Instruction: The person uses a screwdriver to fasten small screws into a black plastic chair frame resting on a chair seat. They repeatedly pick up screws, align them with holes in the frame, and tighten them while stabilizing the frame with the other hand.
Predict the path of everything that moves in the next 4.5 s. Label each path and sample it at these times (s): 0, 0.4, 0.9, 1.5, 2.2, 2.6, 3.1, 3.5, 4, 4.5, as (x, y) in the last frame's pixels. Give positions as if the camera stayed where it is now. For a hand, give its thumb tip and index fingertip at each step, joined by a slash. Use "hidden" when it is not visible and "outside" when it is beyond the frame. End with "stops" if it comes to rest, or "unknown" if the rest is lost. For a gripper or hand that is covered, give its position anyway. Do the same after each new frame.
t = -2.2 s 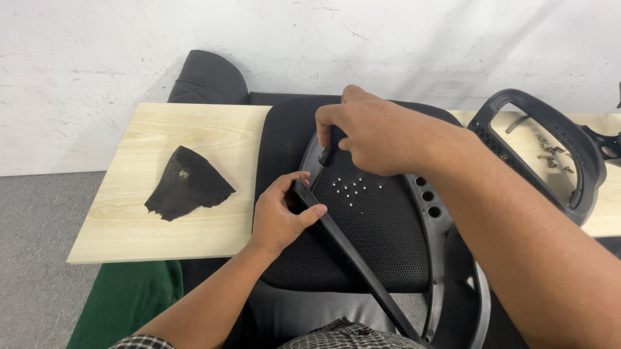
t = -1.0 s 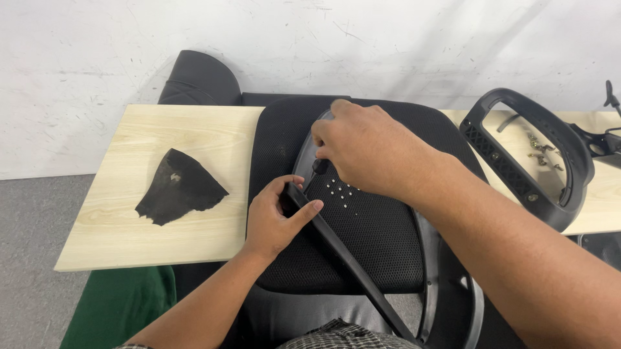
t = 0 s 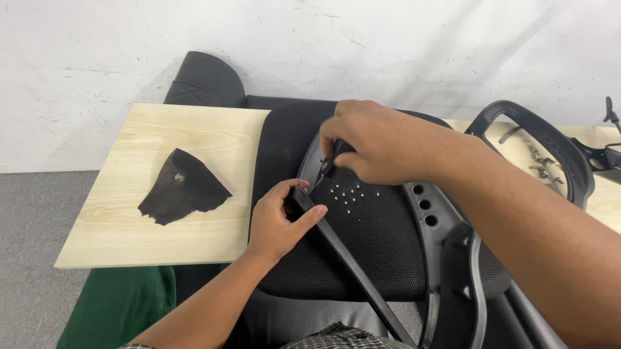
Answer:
black-handled screwdriver: (330, 165) (325, 178) (333, 155) (333, 165) (332, 168) (329, 163) (325, 182) (332, 174) (334, 166) (334, 161)
left hand: (326, 209)/(305, 186) (327, 210)/(306, 187) (324, 208)/(307, 187) (326, 208)/(308, 185) (325, 211)/(308, 188) (325, 211)/(306, 189) (313, 207)/(308, 188) (309, 197)/(307, 190) (348, 215)/(314, 191) (339, 206)/(315, 191)
right hand: (338, 163)/(333, 159) (322, 156)/(354, 175) (319, 165)/(329, 156) (361, 92)/(347, 149) (346, 178)/(336, 165) (321, 137)/(342, 136) (318, 169)/(322, 171) (323, 150)/(338, 156) (330, 136)/(337, 124) (335, 143)/(334, 119)

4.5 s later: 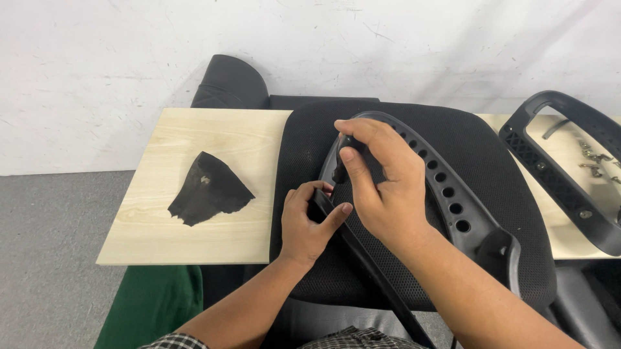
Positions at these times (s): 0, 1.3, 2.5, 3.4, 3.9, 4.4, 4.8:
left hand: (354, 210)/(330, 194) (340, 201)/(327, 190) stops
right hand: (342, 148)/(341, 124) (334, 152)/(337, 129) (334, 156)/(338, 136) (351, 147)/(340, 125) (357, 147)/(343, 125) (352, 144)/(346, 125) (344, 147)/(341, 130)

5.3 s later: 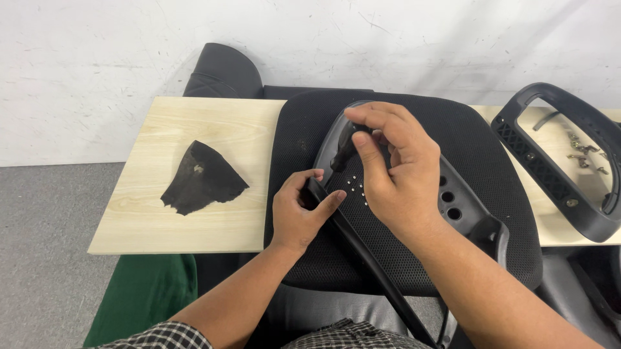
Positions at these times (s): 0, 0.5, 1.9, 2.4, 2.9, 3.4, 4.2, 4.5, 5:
right hand: (355, 133)/(348, 114) (363, 131)/(357, 110) (356, 135)/(353, 116) (344, 139)/(354, 131) (358, 131)/(353, 112) (356, 132)/(353, 110) (346, 142)/(347, 128) (357, 135)/(352, 114) (346, 132)/(363, 129)

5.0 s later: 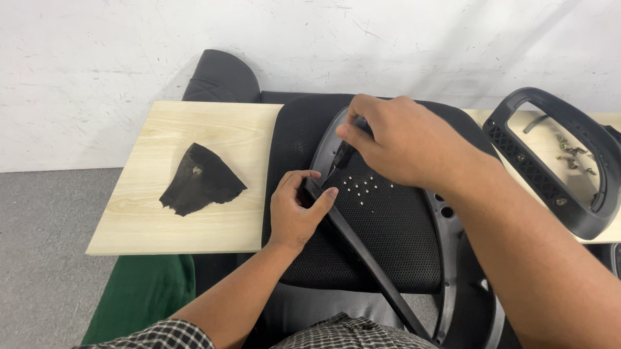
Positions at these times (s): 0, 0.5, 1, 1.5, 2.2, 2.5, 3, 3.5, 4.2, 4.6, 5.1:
black-handled screwdriver: (343, 154) (342, 153) (364, 147) (414, 182) (410, 187) (406, 186) (380, 192) (355, 184) (391, 204) hidden hidden
left hand: (334, 190)/(318, 179) (335, 190)/(319, 178) (334, 190)/(318, 175) (334, 190)/(313, 176) (321, 186)/(320, 185) (319, 180)/(318, 182) (302, 168)/(309, 179) (308, 172)/(314, 187) (311, 173)/(317, 190) stops
right hand: (342, 130)/(359, 127) (339, 137)/(337, 102) (374, 139)/(380, 117) (447, 175)/(450, 169) (440, 184)/(444, 176) (436, 185)/(440, 177) (397, 208)/(408, 195) (355, 190)/(357, 183) (324, 195)/(321, 189) (320, 193)/(320, 189) (325, 197)/(318, 192)

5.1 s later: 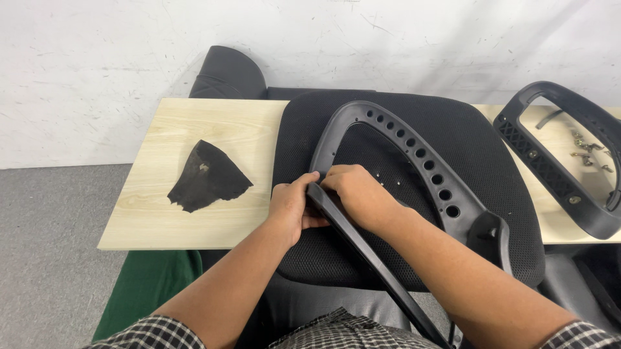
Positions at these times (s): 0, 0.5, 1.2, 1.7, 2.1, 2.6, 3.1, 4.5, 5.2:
left hand: (314, 172)/(323, 191) (314, 170)/(322, 191) (313, 171)/(323, 191) (314, 172)/(322, 193) (315, 172)/(322, 192) (313, 172)/(323, 192) (313, 172)/(323, 191) (310, 169)/(318, 188) (298, 176)/(292, 193)
right hand: (329, 195)/(322, 190) (326, 203)/(325, 188) (328, 197)/(325, 188) (325, 191)/(325, 187) (331, 198)/(326, 194) (327, 196)/(327, 191) (328, 188)/(327, 189) (336, 245)/(330, 230) (352, 218)/(353, 215)

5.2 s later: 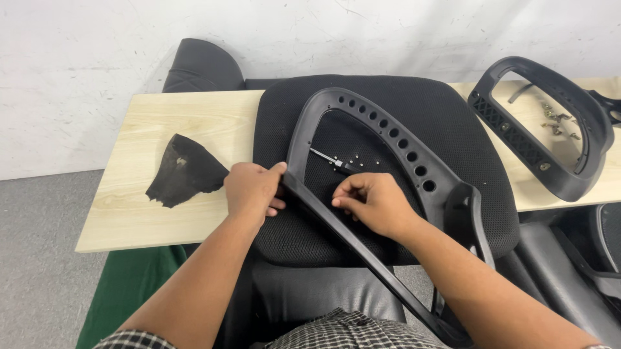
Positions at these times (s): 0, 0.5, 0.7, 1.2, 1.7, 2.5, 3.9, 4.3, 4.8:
black-handled screwdriver: (347, 168) hidden hidden hidden (358, 175) (388, 151) (387, 149) (395, 148) (394, 140)
small dark screw: (335, 198) (338, 161) (342, 159) (344, 165) (323, 156) (314, 149) (312, 147) (320, 154) (319, 153)
left hand: (281, 167)/(276, 184) (335, 153)/(325, 160) (345, 150)/(344, 162) (344, 164)/(342, 168) (321, 151)/(323, 154) (307, 147)/(310, 149) (304, 148)/(310, 152) (314, 157)/(315, 157) (312, 151)/(313, 156)
right hand: (337, 204)/(338, 202) (345, 165)/(346, 156) (343, 164)/(349, 140) (345, 166)/(355, 140) (368, 196)/(365, 173) (420, 143)/(419, 147) (417, 143)/(418, 145) (421, 136)/(425, 137) (417, 136)/(436, 110)

